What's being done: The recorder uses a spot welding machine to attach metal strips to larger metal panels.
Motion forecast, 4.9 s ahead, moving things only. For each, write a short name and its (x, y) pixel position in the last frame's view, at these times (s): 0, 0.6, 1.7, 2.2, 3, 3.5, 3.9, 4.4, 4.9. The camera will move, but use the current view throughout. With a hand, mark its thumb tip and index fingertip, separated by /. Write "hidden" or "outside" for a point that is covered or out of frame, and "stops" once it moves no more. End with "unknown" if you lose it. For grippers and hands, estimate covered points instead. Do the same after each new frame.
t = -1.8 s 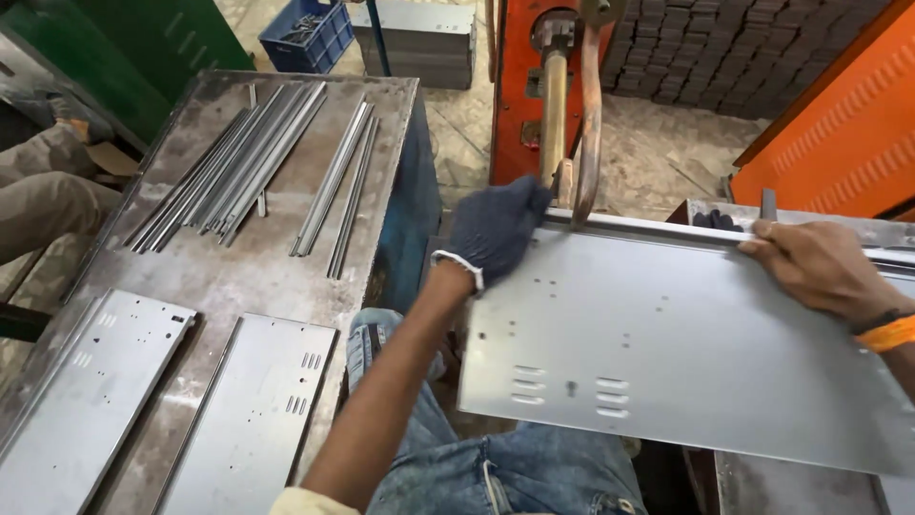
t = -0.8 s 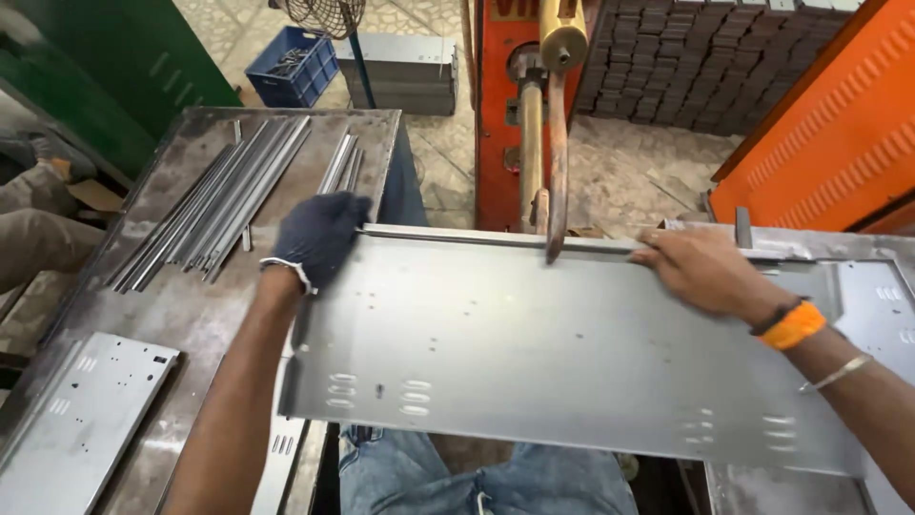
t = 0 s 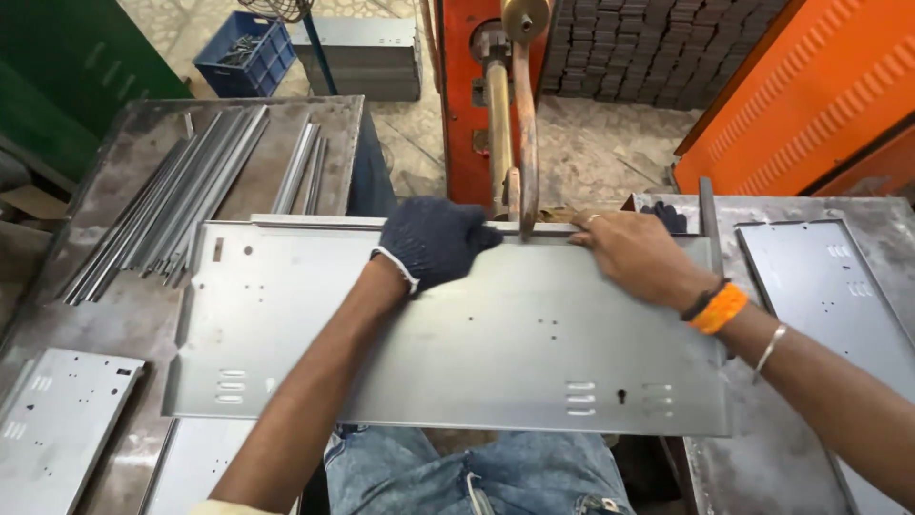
louvered metal panel: (450, 329) (455, 352) (352, 380) (432, 457) (437, 462) (437, 459) (358, 464) outside (194, 445)
long metal guide bar: (479, 226) (481, 241) (380, 258) (473, 336) (454, 350) (611, 342) (582, 340) (445, 340) (460, 355)
left hand: (497, 238)/(478, 234) (503, 246)/(458, 257) (400, 271)/(352, 288) (483, 349)/(441, 356) (477, 377)/(447, 353) (468, 358)/(444, 352) (383, 336)/(378, 338) (107, 459)/(102, 466) (374, 353)/(381, 342)
right hand: (583, 237)/(585, 230) (570, 244)/(566, 230) (573, 234)/(565, 225) (539, 353)/(540, 321) (469, 360)/(477, 340) (617, 354)/(627, 334) (601, 354)/(613, 341) (469, 353)/(474, 344) (484, 365)/(488, 357)

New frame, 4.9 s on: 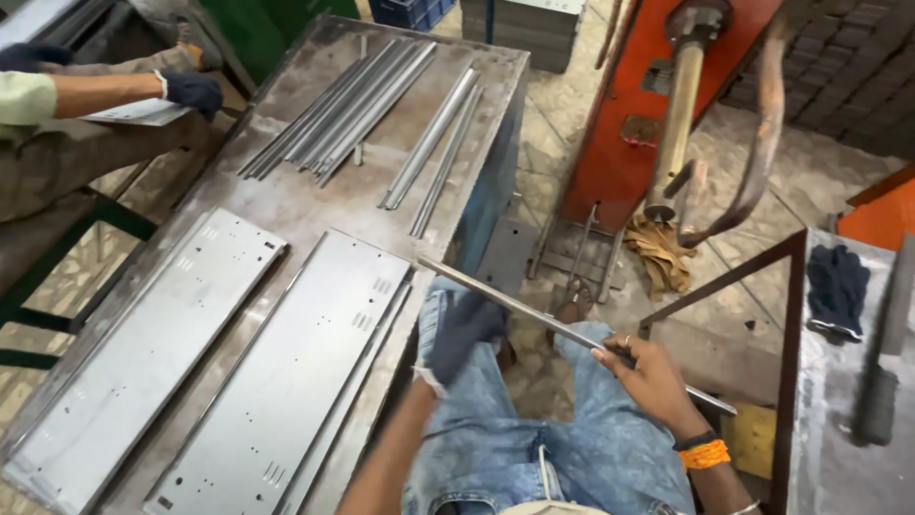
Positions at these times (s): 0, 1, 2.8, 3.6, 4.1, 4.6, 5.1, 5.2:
louvered metal panel: outside outside (757, 250) (701, 231) (693, 223) (692, 226) (697, 234) (704, 238)
long metal guide bar: (575, 336) outside outside (750, 157) (764, 146) (762, 159) (734, 136) (734, 140)
thin metal strip: (445, 162) (445, 162) (445, 162) (445, 162) (447, 157) (445, 165) (387, 189) (393, 174)
left hand: (492, 306)/(498, 299) (829, 438)/(826, 448) (683, 308)/(715, 288) (669, 314)/(690, 287) (431, 228)/(428, 228) (414, 227)/(407, 231) (338, 322)/(346, 314) (295, 310)/(297, 299)
right hand: (598, 354)/(603, 348) outside outside (741, 167)/(777, 162) (780, 160)/(800, 156) (787, 184)/(803, 182) (724, 149)/(730, 136) (722, 149)/(732, 140)

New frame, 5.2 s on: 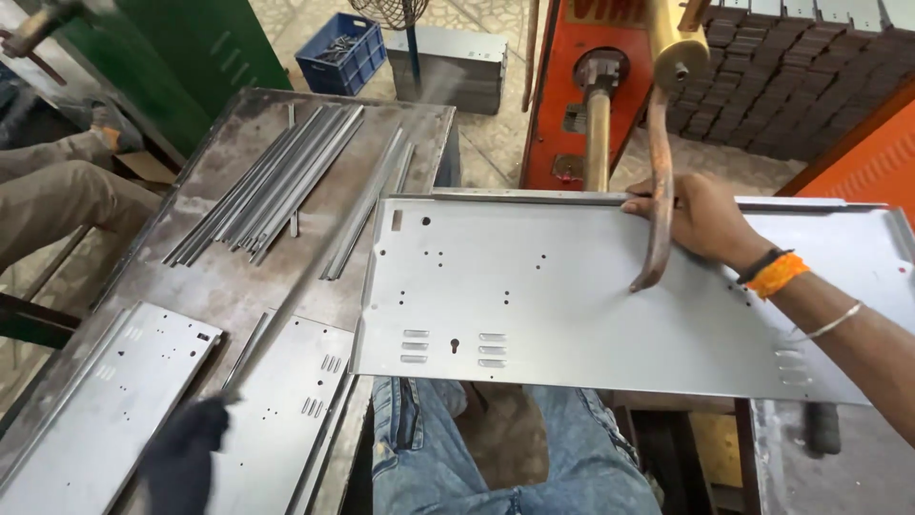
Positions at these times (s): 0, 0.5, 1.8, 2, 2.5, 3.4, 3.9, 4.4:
louvered metal panel: (629, 298) (636, 293) (614, 302) (619, 303) (621, 308) (666, 399) (683, 408) (731, 416)
long metal guide bar: (643, 199) (632, 199) (636, 206) (645, 207) (640, 215) (689, 289) (698, 295) (750, 298)
thin metal strip: (326, 243) (556, 243) (608, 209) (623, 214) (618, 220) (669, 297) (678, 302) (730, 306)
left hand: (219, 414)/(222, 399) (390, 263)/(372, 258) (429, 211)/(436, 209) (434, 212)/(437, 213) (431, 218)/(434, 209) (459, 275)/(461, 265) (479, 279)/(472, 271) (515, 282)/(523, 270)
right hand: (633, 209)/(642, 198) (625, 207)/(629, 197) (633, 216)/(639, 204) (695, 218)/(693, 202) (738, 218)/(744, 224) (795, 304)/(802, 302) (713, 306)/(733, 298) (764, 304)/(791, 307)

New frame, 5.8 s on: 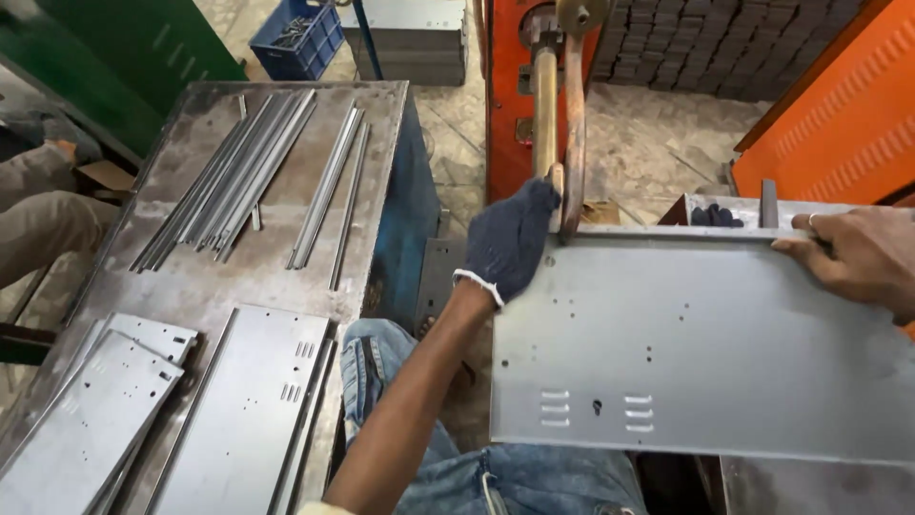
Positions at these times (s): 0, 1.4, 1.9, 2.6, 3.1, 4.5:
louvered metal panel: (743, 343) (492, 334) (482, 341) (383, 361) (425, 421) (409, 432)
long metal guide bar: (736, 233) (502, 229) (493, 233) (402, 254) (433, 320) hidden
thin metal strip: (722, 242) (531, 235) (535, 240) (431, 256) (462, 320) hidden
left hand: (544, 195)/(549, 199) (534, 241)/(514, 235) (525, 249)/(516, 242) (416, 261)/(397, 264) (449, 330)/(429, 332) (413, 339)/(403, 344)
right hand: (776, 244)/(799, 238) (592, 233)/(616, 237) (593, 247)/(606, 239) (616, 246)/(616, 243) (611, 302)/(601, 273) unknown

